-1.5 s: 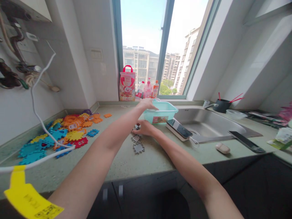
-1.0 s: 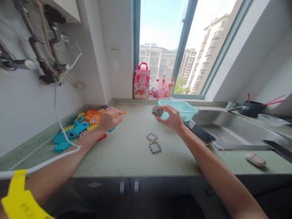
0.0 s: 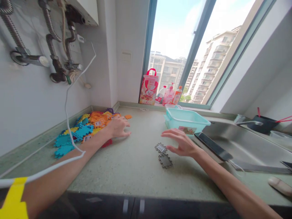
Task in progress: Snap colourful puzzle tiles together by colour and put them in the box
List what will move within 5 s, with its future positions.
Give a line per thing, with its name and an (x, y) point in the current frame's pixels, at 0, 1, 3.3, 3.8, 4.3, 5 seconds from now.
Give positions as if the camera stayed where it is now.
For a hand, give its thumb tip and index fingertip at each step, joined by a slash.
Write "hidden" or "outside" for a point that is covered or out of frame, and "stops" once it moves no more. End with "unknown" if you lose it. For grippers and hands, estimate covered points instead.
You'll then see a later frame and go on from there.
grey puzzle tile: (161, 148) (156, 137) hidden hidden hidden hidden
grey puzzle tile: (165, 161) (155, 146) hidden hidden hidden hidden
left hand: (131, 133)/(129, 128) (151, 159)/(152, 154) (138, 139)/(138, 141) (137, 140)/(138, 142) (116, 119)/(115, 113) (120, 126)/(120, 119)
right hand: (168, 143)/(162, 134) (159, 144)/(154, 138) unknown

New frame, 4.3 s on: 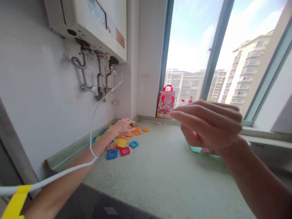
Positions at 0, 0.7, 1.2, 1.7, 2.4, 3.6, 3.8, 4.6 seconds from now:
left hand: (135, 129)/(135, 124) (138, 137)/(139, 131) (119, 126)/(121, 124) (120, 128)/(120, 123) (122, 129)/(117, 129) (111, 145)/(113, 139) (111, 142)/(112, 136) (132, 136)/(131, 134)
right hand: (177, 121)/(167, 122) (149, 145)/(144, 142) (150, 145)/(145, 144) (151, 145)/(146, 145) (159, 150)/(154, 148) stops

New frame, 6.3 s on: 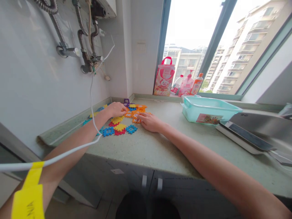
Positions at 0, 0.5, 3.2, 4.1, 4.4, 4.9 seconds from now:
bunch of orange puzzle tiles: (135, 115) (140, 115) hidden (169, 122) (170, 121) (167, 114)
left hand: (125, 113)/(126, 113) (125, 112)/(129, 112) (149, 108)/(148, 106) (149, 126)/(150, 122) (145, 132)/(147, 123) (141, 130)/(143, 123)
right hand: (141, 122)/(136, 119) (141, 119)/(142, 116) unknown

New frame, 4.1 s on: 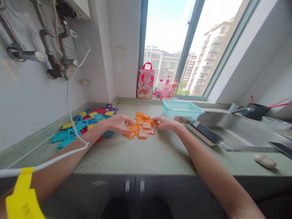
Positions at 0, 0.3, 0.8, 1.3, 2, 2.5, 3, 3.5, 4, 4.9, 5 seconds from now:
bunch of orange puzzle tiles: (151, 125) (151, 125) (148, 118) (147, 125) (148, 125) (145, 130) (143, 132) (143, 132) (141, 133) (147, 121) (147, 122)
orange gear tile: (130, 133) (130, 132) (129, 132) (130, 133) (130, 133) (129, 134) (130, 134) (129, 118) (130, 121) (135, 125) (135, 124)
left hand: (131, 132)/(132, 127) (127, 138)/(130, 129) (124, 137)/(126, 129) (126, 139)/(128, 131) (126, 134)/(129, 131) (125, 139)/(129, 132) (125, 140)/(130, 133) (127, 124)/(125, 119) (129, 126)/(126, 121) (134, 130)/(131, 125) (135, 131)/(131, 126)
right hand: (159, 127)/(150, 122) (158, 127)/(152, 123) (149, 122)/(149, 117) (148, 128)/(146, 124) (148, 128)/(146, 125) (145, 134)/(143, 129) (145, 138)/(143, 133) (144, 138)/(143, 133) (142, 139)/(142, 134) (147, 127)/(146, 121) (147, 127)/(145, 122)

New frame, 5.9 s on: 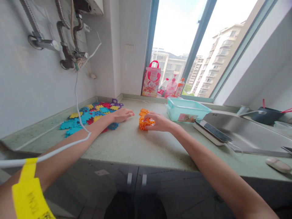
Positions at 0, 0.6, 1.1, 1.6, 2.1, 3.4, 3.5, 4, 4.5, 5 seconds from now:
bunch of orange puzzle tiles: (146, 123) (144, 123) (168, 96) (186, 102) hidden hidden hidden hidden hidden hidden
orange tile with white centre: (157, 126) (157, 126) (157, 126) (157, 126) (157, 126) (155, 128) (157, 130) (159, 137) stops
joined orange square tiles: hidden hidden (147, 114) (147, 114) (147, 114) (150, 117) (150, 118) (152, 120) (150, 120) (149, 120)
left hand: (133, 115)/(134, 117) (131, 113)/(132, 117) (131, 113)/(132, 117) (132, 115)/(132, 118) (133, 115)/(132, 118) (148, 117)/(151, 113) (147, 120)/(150, 115) (146, 121)/(150, 117) (142, 116)/(145, 117) (143, 118)/(146, 118)
right hand: (146, 128)/(144, 122) (145, 130)/(141, 121) (167, 103)/(167, 95) (183, 103)/(187, 99) (184, 105)/(185, 106) (151, 117)/(148, 114) (152, 117)/(149, 116) (156, 122)/(154, 120) (155, 121)/(154, 117) (152, 121)/(152, 119)

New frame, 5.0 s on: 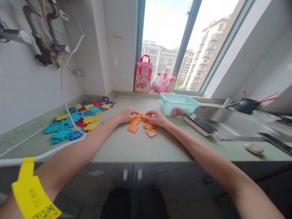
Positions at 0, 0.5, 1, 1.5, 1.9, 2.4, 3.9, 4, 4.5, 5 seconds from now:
joined orange square tiles: (142, 117) (145, 116) (145, 117) (144, 116) (145, 115) (146, 114) (145, 119) (145, 119) (151, 115) (146, 112)
right hand: (145, 118)/(146, 116) (149, 117)/(147, 113) (151, 119)/(146, 116) (149, 118)/(149, 116) (149, 118)/(147, 114) (150, 116)/(149, 113) (145, 121)/(145, 120) (144, 121)/(146, 119) (151, 117)/(152, 115) (145, 116)/(147, 112)

